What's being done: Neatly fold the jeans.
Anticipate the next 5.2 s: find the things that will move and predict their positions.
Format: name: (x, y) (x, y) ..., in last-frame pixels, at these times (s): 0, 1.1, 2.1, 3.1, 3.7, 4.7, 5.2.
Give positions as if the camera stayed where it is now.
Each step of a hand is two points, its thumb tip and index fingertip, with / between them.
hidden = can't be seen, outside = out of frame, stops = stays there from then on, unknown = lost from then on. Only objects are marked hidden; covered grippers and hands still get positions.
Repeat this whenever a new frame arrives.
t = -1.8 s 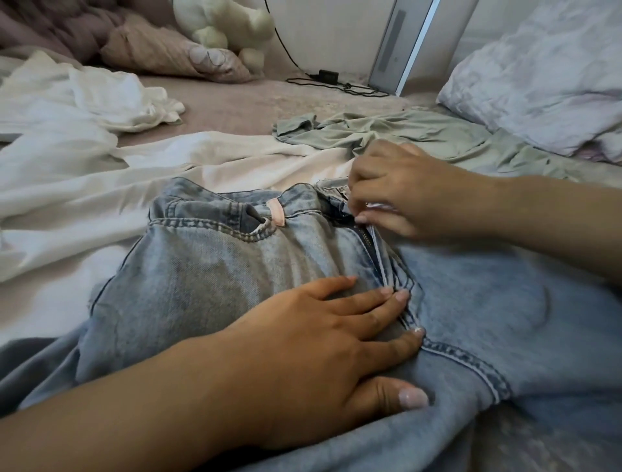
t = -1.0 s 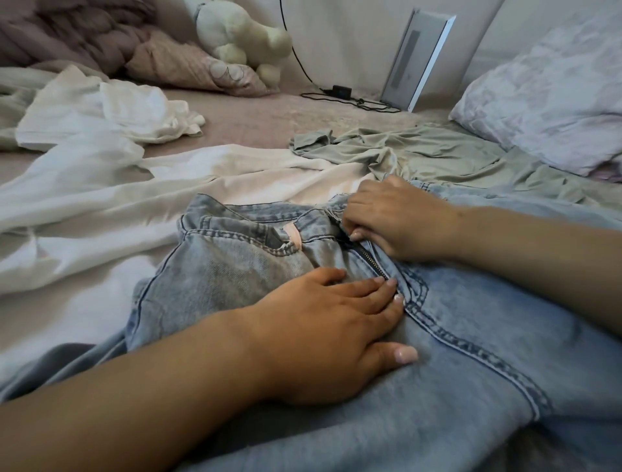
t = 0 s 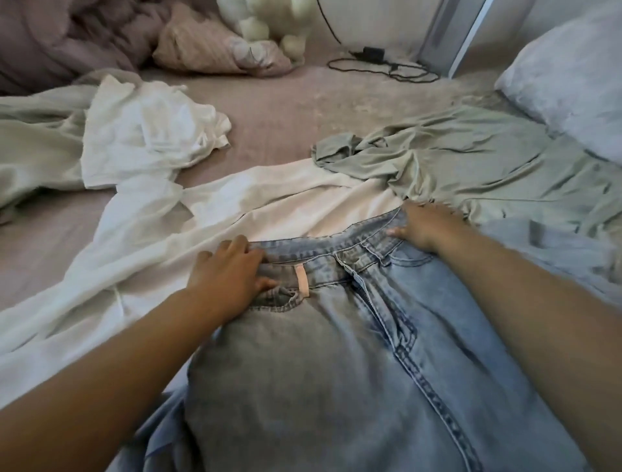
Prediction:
light blue jeans: (374, 360) (318, 175) (305, 178) (306, 174) (310, 197) (316, 194) (282, 231)
left hand: (274, 272)/(265, 249) (218, 59)/(200, 54) (285, 140)/(282, 131) (283, 142)/(280, 131) (284, 142)/(280, 130) outside outside
right hand: (387, 233)/(407, 209) (393, 68)/(398, 64) (298, 118)/(301, 120) (290, 126)/(289, 117) (297, 137)/(307, 130) (363, 460)/(380, 457) outside

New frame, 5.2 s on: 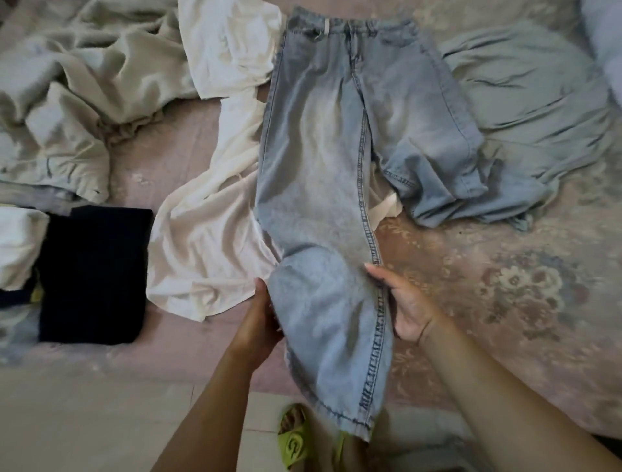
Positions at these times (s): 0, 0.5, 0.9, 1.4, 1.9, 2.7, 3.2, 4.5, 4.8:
light blue jeans: (345, 175) (330, 187) (324, 211) (341, 211) (342, 208) (339, 134) (348, 126) (373, 154) (368, 142)
left hand: (264, 278)/(294, 281) (274, 394)/(265, 386) (262, 427)/(259, 394) (205, 442)/(220, 423) (228, 469)/(245, 449) (257, 163)/(259, 162) (260, 167)/(259, 176) (366, 143)/(365, 136) (344, 162)/(338, 151)
right hand: (357, 273)/(343, 277) (335, 400)/(339, 390) (349, 409)/(348, 391) (368, 434)/(365, 413) (378, 453)/(368, 433) (369, 178)/(369, 185) (362, 189)/(363, 198) (362, 258)/(361, 261) (367, 255)/(367, 254)

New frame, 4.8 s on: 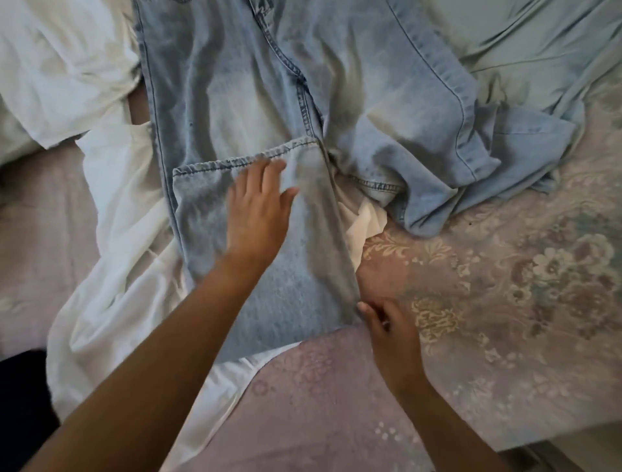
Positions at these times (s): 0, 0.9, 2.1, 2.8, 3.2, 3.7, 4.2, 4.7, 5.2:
light blue jeans: (311, 146) (284, 171) (301, 164) (309, 146) (347, 123) (491, 133) outside outside (612, 251)
left hand: (286, 192)/(272, 175) (206, 364)/(212, 372) (201, 334)/(193, 342) (480, 242)/(472, 218) (543, 232)/(500, 221) (571, 280)/(583, 250) outside outside outside
right hand: (360, 304)/(359, 302) (355, 287)/(356, 293) (357, 305)/(369, 323) (537, 127)/(541, 104) (581, 132)/(597, 161) outside outside outside outside

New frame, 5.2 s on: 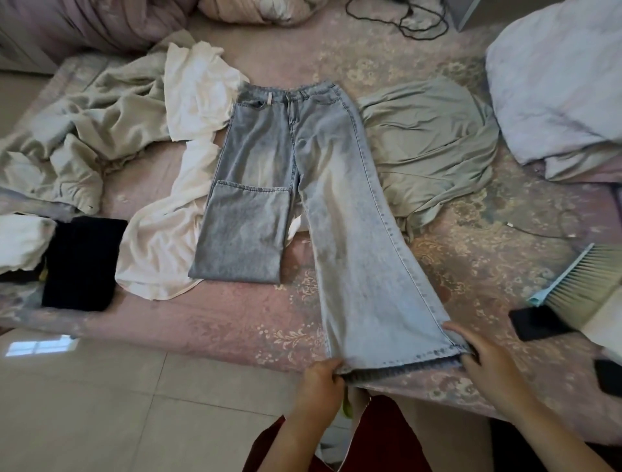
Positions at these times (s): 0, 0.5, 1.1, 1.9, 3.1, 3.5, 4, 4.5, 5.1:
light blue jeans: (311, 204) (313, 202) (302, 188) (297, 194) (297, 194) (296, 201) stops
left hand: (334, 367)/(345, 348) (376, 442)/(369, 392) (322, 199)/(316, 218) (314, 194)/(302, 191) (316, 270)/(317, 277) (314, 234)/(307, 235) (317, 211)/(312, 207) (313, 207)/(305, 208) (307, 196)/(302, 210)
right hand: (465, 359)/(438, 336) (458, 376)/(457, 372) (385, 178)/(387, 189) (370, 178)/(376, 176) (395, 257)/(401, 266) (389, 225)/(390, 225) (373, 202)/(376, 200) (375, 194)/(376, 192) (367, 187)/(373, 197)

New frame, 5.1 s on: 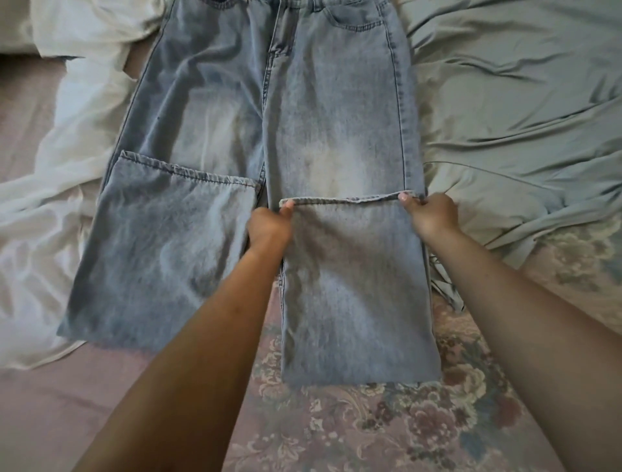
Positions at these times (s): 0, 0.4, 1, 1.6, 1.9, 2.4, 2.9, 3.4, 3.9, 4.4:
light blue jeans: (277, 180) (278, 183) (269, 187) (268, 190) (273, 185) (279, 185) (286, 175) (286, 175) (282, 190) (301, 183)
left hand: (288, 199)/(279, 218) (290, 197)/(287, 208) (306, 214)/(289, 211) (343, 246)/(329, 209) (352, 272)/(338, 230) (288, 360)/(302, 341) (157, 357)/(171, 299) (72, 321)/(98, 306) (67, 334)/(81, 328) (146, 187)/(167, 190)
right hand: (403, 191)/(410, 210) (420, 191)/(419, 204) (407, 188)/(418, 192) (362, 231)/(378, 192) (375, 242)/(395, 202) (405, 363)/(380, 326) (224, 367)/(233, 312) (161, 350)/(171, 315) (81, 349)/(111, 308) (189, 323)/(184, 296)

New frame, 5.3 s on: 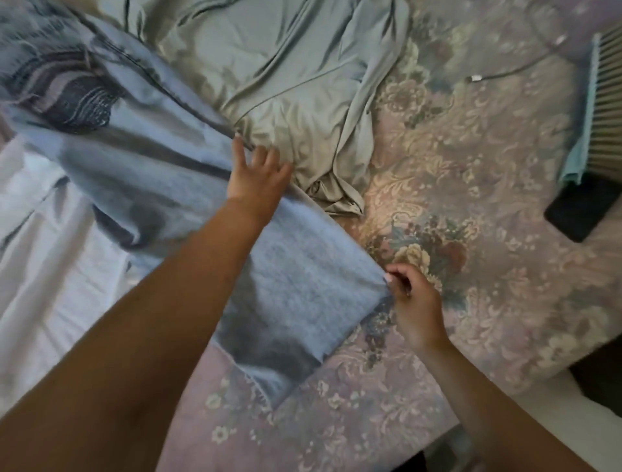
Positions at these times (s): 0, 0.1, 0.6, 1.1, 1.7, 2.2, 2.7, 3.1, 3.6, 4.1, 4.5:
light blue jeans: (209, 200) (206, 204) (222, 202) (217, 210) (226, 277) (252, 262) (247, 241) (237, 261) (248, 258) (279, 231) (281, 225)
left hand: (262, 197)/(282, 157) (270, 207)/(282, 160) (290, 370)/(288, 341) (257, 411)/(263, 399) outside/(233, 447) (198, 244)/(160, 221) (200, 244)/(171, 217) (242, 214)/(208, 208) (237, 201)/(218, 176) (98, 176)/(91, 192) (114, 150)/(121, 160)
right hand: (388, 273)/(383, 267) (385, 273)/(383, 264) (345, 274)/(351, 270) (338, 333)/(338, 325) (302, 406)/(286, 360) (210, 261)/(211, 223) (124, 78)/(145, 85) (142, 57)/(165, 63) (139, 62)/(150, 75) (186, 65)/(212, 68) (186, 46)/(201, 50)

